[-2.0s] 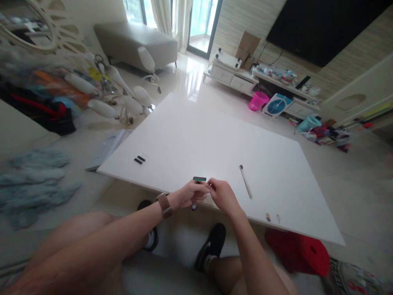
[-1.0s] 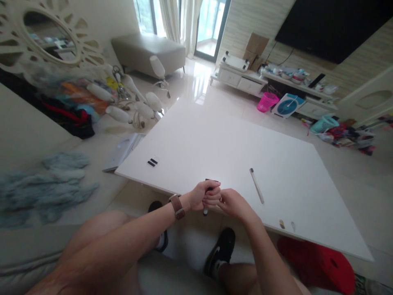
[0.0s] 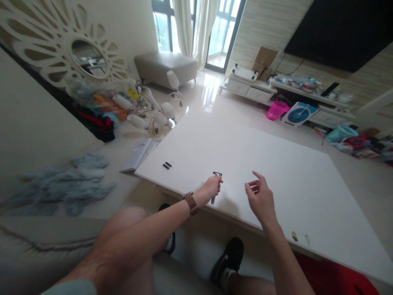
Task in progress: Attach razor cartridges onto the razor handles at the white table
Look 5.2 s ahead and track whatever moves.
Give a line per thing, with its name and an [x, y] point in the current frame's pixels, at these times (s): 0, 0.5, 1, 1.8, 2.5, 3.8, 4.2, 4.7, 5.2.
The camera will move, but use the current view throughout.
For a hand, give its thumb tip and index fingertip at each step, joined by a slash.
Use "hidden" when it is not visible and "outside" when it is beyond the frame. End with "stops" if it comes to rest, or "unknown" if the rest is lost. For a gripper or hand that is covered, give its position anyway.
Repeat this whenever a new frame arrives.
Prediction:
metal razor handle: [215, 189] [216, 186] [220, 173] [236, 186] [231, 179] [246, 187] [246, 179] [242, 187] [248, 187]
black and green razor cartridge: [217, 174] [220, 168] [224, 165] [246, 185] [238, 178] [255, 186] [254, 177] [251, 184] [257, 186]
left hand: [221, 178]/[221, 182] [224, 172]/[228, 177] [230, 172]/[232, 175] [243, 189]/[241, 193] [235, 179]/[235, 184] [251, 189]/[246, 196] [251, 181]/[245, 189] [249, 188]/[243, 194] [253, 189]/[249, 195]
right hand: [248, 184]/[253, 172] [226, 211]/[220, 205] [223, 206]/[219, 201] [248, 190]/[247, 184] [247, 181]/[258, 168] [258, 188]/[256, 188] [260, 178]/[256, 180] [255, 186]/[254, 187] unknown

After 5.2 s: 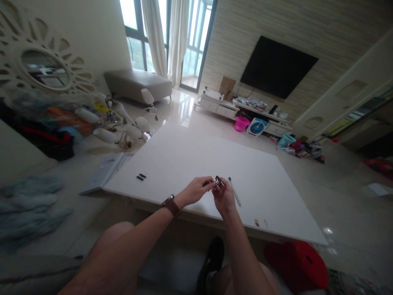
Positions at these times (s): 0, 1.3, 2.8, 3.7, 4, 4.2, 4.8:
metal razor handle: [212, 183] [210, 178] [211, 179] [183, 166] [143, 160] [153, 163] [185, 172]
black and green razor cartridge: [218, 181] [216, 177] [218, 178] [222, 176] [207, 182] [202, 186] [209, 182]
clear tray of spare cartridges: [141, 176] [141, 176] [141, 176] [141, 176] [154, 177] [163, 177] [191, 178]
left hand: [215, 184]/[214, 189] [212, 180]/[213, 185] [212, 181]/[211, 187] [185, 172]/[185, 171] [154, 172]/[147, 168] unknown

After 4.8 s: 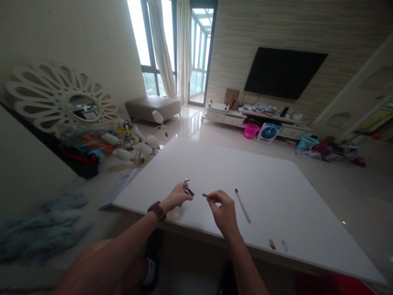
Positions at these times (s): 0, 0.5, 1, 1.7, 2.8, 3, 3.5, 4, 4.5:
metal razor handle: [185, 185] [185, 198] [185, 196] [186, 196] [185, 197] [185, 197] [188, 191] [190, 193] [180, 185]
black and green razor cartridge: [206, 196] [213, 193] [208, 190] [206, 194] [208, 194] [209, 193] [207, 193] [205, 197] [224, 200]
clear tray of spare cartridges: [190, 192] [191, 196] [193, 194] [194, 197] [193, 198] [194, 198] [194, 198] [196, 200] [184, 193]
left hand: [191, 197]/[188, 190] [200, 201]/[190, 194] [203, 198]/[192, 193] [204, 197]/[194, 193] [204, 197]/[193, 194] [204, 198]/[193, 194] [204, 199]/[195, 194] [204, 203]/[196, 197] [189, 193]/[184, 189]
right hand: [210, 198]/[207, 200] [213, 195]/[213, 192] [209, 193]/[207, 190] [207, 197]/[204, 193] [210, 194]/[206, 194] [210, 195]/[206, 193] [209, 197]/[207, 196] [207, 201]/[204, 197] [224, 203]/[220, 202]

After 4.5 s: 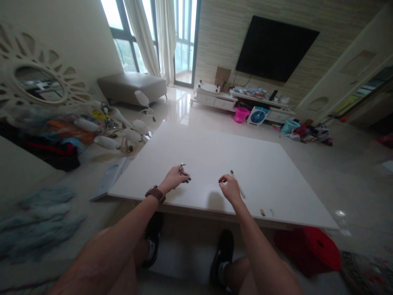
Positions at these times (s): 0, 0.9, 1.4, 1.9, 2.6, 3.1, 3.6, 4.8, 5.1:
metal razor handle: [181, 170] [160, 173] [160, 173] [155, 171] [152, 178] stops
black and green razor cartridge: [222, 181] [238, 194] [238, 194] [232, 195] [215, 194] [206, 195] [203, 194] [201, 190] [201, 189]
clear tray of spare cartridges: [186, 177] [166, 182] stops
white toothbrush with dark bristles: [238, 184] [238, 184] [238, 184] [238, 184] [238, 184] [238, 184] [237, 186] [212, 193] [215, 190]
left hand: [188, 177]/[183, 174] [165, 182]/[161, 180] [165, 182]/[161, 180] [159, 175]/[158, 173] [202, 186]/[202, 185] [206, 194]/[206, 196] [203, 194]/[202, 192] [202, 189]/[201, 187] [202, 189]/[200, 186]
right hand: [222, 183]/[219, 183] [238, 195]/[237, 195] [237, 194]/[236, 195] [234, 195]/[232, 196] [216, 192]/[214, 194] [209, 195]/[204, 195] [237, 192]/[236, 192] [215, 191]/[214, 195] [216, 190]/[215, 194]

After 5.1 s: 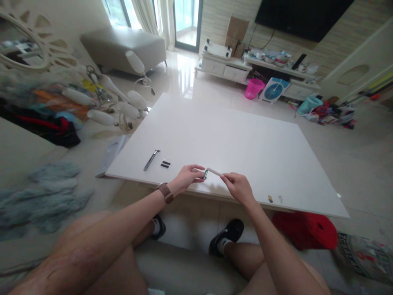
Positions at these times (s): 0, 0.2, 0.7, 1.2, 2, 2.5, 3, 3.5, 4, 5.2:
left hand: [206, 174]/[205, 170] [206, 173]/[204, 170] [206, 172]/[202, 169] [205, 172]/[200, 168] stops

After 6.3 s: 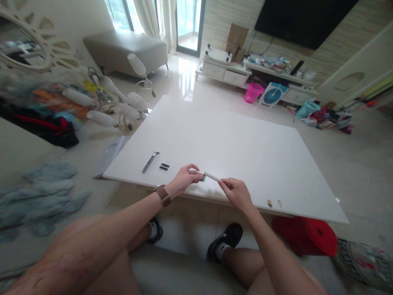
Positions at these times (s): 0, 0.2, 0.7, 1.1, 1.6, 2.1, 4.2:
white toothbrush with dark bristles: [219, 181] [218, 181] [217, 183] [218, 181] [218, 181] [217, 182] [216, 191]
right hand: [220, 182]/[219, 186] [218, 182]/[218, 188] [219, 184]/[217, 188] [219, 182]/[218, 188] [220, 183]/[218, 187] [218, 183]/[215, 187] [219, 189]/[221, 195]

